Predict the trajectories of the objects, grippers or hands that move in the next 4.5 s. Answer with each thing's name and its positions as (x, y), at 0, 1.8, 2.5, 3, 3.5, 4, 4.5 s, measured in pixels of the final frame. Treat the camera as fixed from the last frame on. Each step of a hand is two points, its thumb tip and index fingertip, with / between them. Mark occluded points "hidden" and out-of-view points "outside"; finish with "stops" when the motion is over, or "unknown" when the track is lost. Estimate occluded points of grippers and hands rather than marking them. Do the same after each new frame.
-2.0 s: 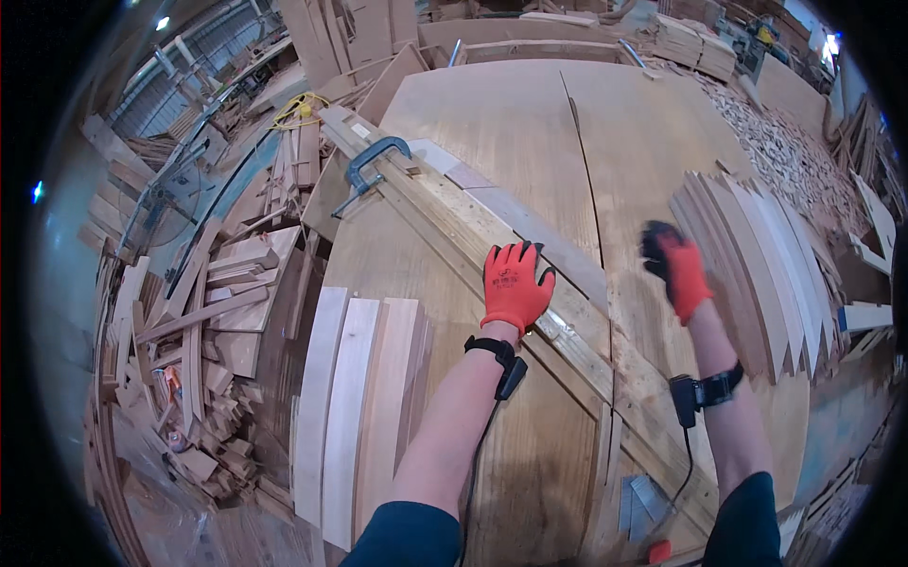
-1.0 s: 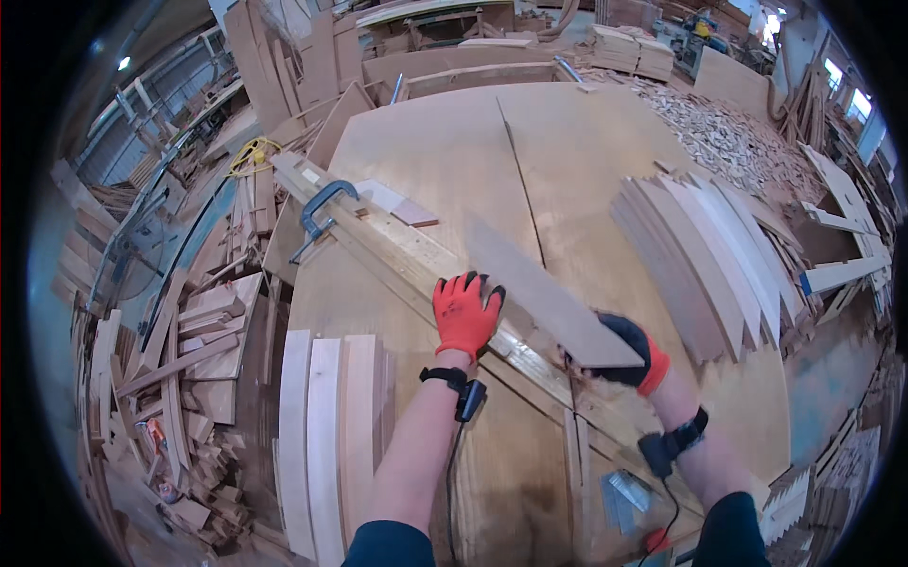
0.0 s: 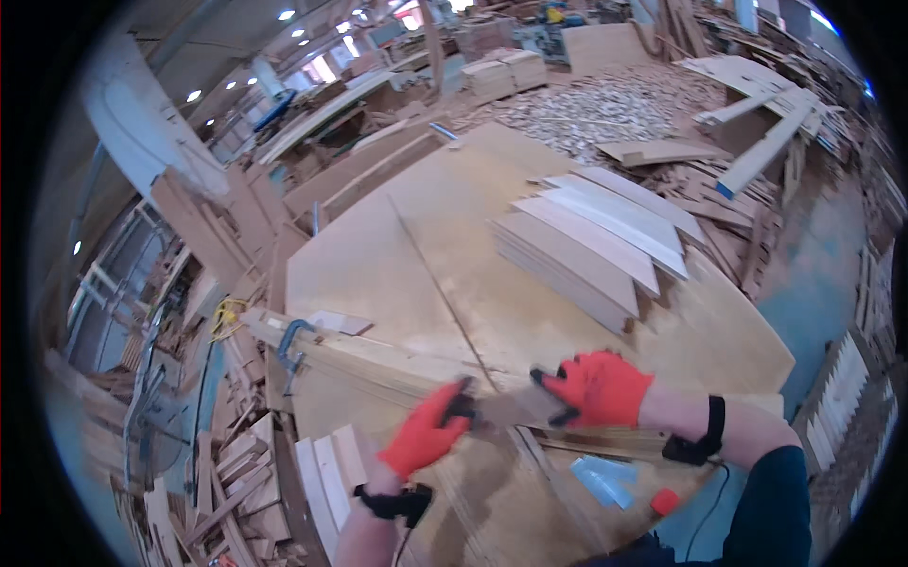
pale angle-cut wooden slat: (519, 407) (475, 410) (547, 357) (537, 350) (503, 311) (470, 270) (453, 253)
plywood sliding saw table with angled fence: (461, 376) (461, 376) (466, 368) (461, 362) (438, 327) (418, 289) (408, 271)
left hand: (459, 419)/(454, 381) (435, 423)/(420, 397) (437, 431)/(410, 420) (430, 420)/(405, 408) (412, 377)/(391, 369) (395, 330)/(378, 325) (389, 308)/(374, 305)
right hand: (564, 421)/(548, 370) (537, 420)/(526, 372) (579, 368)/(579, 337) (572, 361)/(570, 333) (529, 319)/(533, 297) (497, 276)/(498, 260) (488, 255)/(486, 241)

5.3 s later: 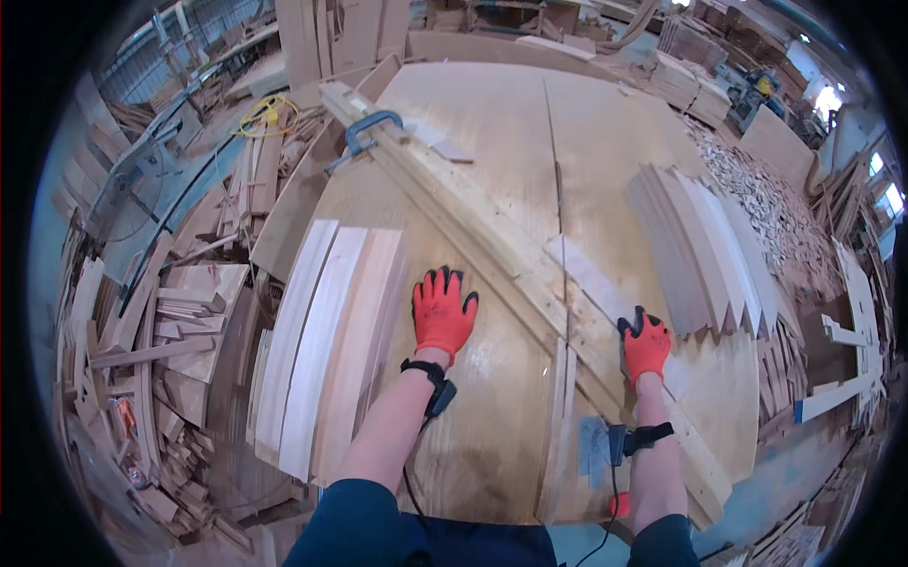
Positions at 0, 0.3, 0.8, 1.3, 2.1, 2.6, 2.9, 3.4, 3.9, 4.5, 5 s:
pale angle-cut wooden slat: (613, 302) (614, 356) (615, 397) (626, 437) (574, 384) (509, 329) (512, 332) (513, 295) (525, 209) (534, 168) (528, 170)
plywood sliding saw table with angled fence: (532, 258) (536, 316) (537, 397) (537, 397) (537, 397) (537, 397) (537, 397) (531, 354) (543, 243) (557, 185) (563, 182)
left hand: (473, 298)/(455, 273) (463, 354)/(444, 327) (488, 395)/(477, 367) (571, 431)/(582, 407) (525, 428)/(530, 395) (515, 373)/(509, 342) (504, 357)/(501, 329) (503, 312)/(498, 287) (522, 225)/(514, 207) (528, 181)/(522, 167) (521, 184)/(513, 169)
right hand: (626, 330)/(644, 310) (620, 380)/(641, 365) (606, 443)/(626, 419) (625, 492)/(653, 473) (612, 447)/(631, 426) (569, 398)/(579, 378) (569, 402)/(583, 379) (592, 396)/(592, 381) (608, 295)/(602, 288) (607, 238)/(603, 235) (602, 235)/(599, 237)

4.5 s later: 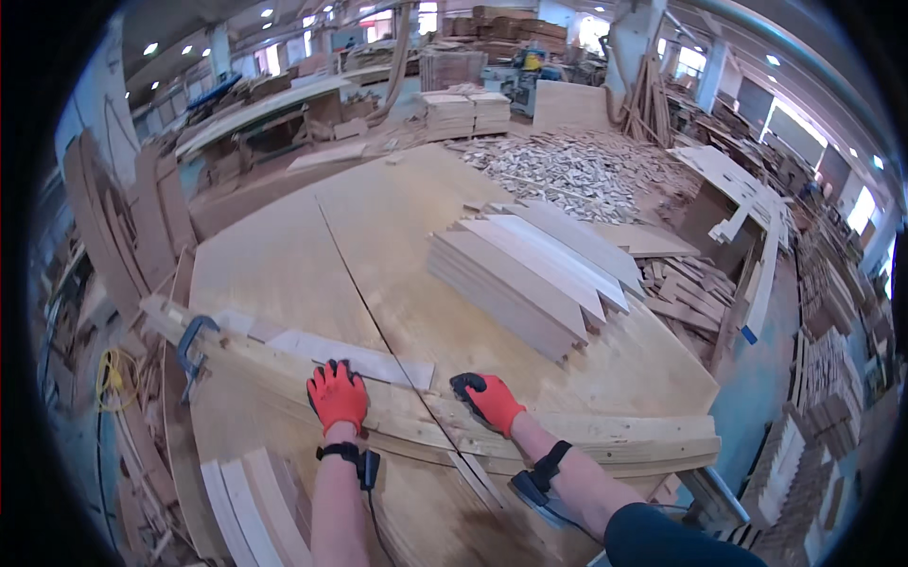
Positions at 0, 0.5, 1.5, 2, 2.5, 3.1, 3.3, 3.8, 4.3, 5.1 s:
pale angle-cut wooden slat: (352, 359) (347, 364) (374, 384) (387, 417) (373, 412) (421, 398) (447, 405) (664, 265) (655, 263) (671, 272)
plywood sliding saw table with angled fence: (383, 380) (383, 375) (401, 389) (421, 438) (427, 431) (424, 437) stops
left hand: (355, 378)/(341, 364) (351, 386)/(334, 371) (355, 402)/(343, 386) (396, 441)/(374, 423) (403, 445)/(379, 427) (397, 448)/(380, 431) (394, 448)/(379, 432) (392, 452)/(374, 433) (386, 453)/(369, 434) (396, 442)/(377, 419)
right hand: (464, 388)/(458, 382) (457, 396)/(455, 394) (448, 412)/(458, 401) (470, 456)/(476, 431) (438, 432)/(438, 395) (469, 442)/(465, 400) (492, 447)/(492, 402) (705, 304)/(700, 284) (696, 306)/(689, 291) outside

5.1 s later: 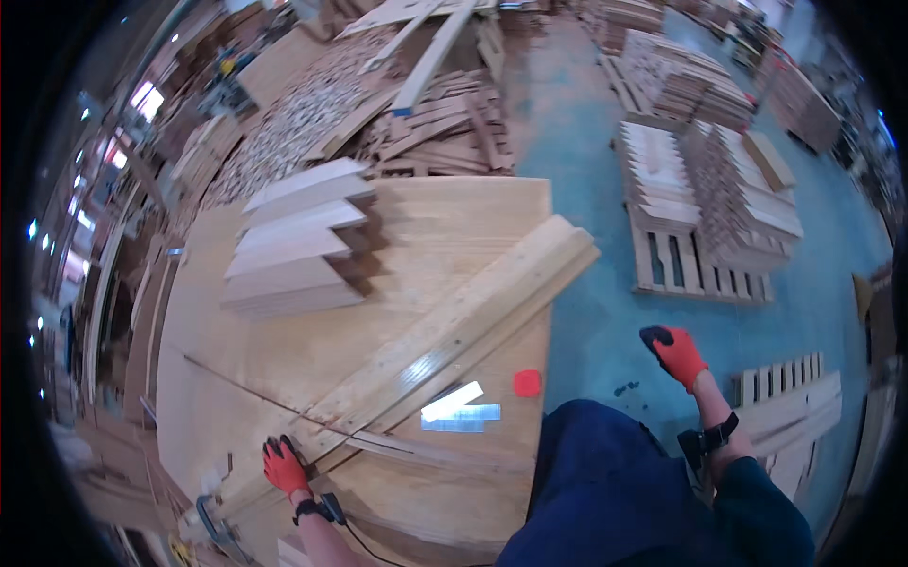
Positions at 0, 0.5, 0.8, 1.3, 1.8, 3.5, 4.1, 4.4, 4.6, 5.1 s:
long wooden plank with blue end: (443, 43) (443, 43) (443, 43) (443, 43) (443, 43) (447, 11) stops
left hand: (283, 442)/(269, 440) (371, 419)/(347, 403) (532, 370)/(507, 343) (638, 269)/(626, 241) (590, 158)/(578, 149) (426, 108)/(395, 105) (428, 99)/(397, 100) stops
right hand: (650, 342)/(647, 331) (671, 428)/(675, 432) (684, 422)/(685, 430) (708, 320)/(706, 326) (696, 269)/(694, 276) (424, 65)/(417, 63) stops

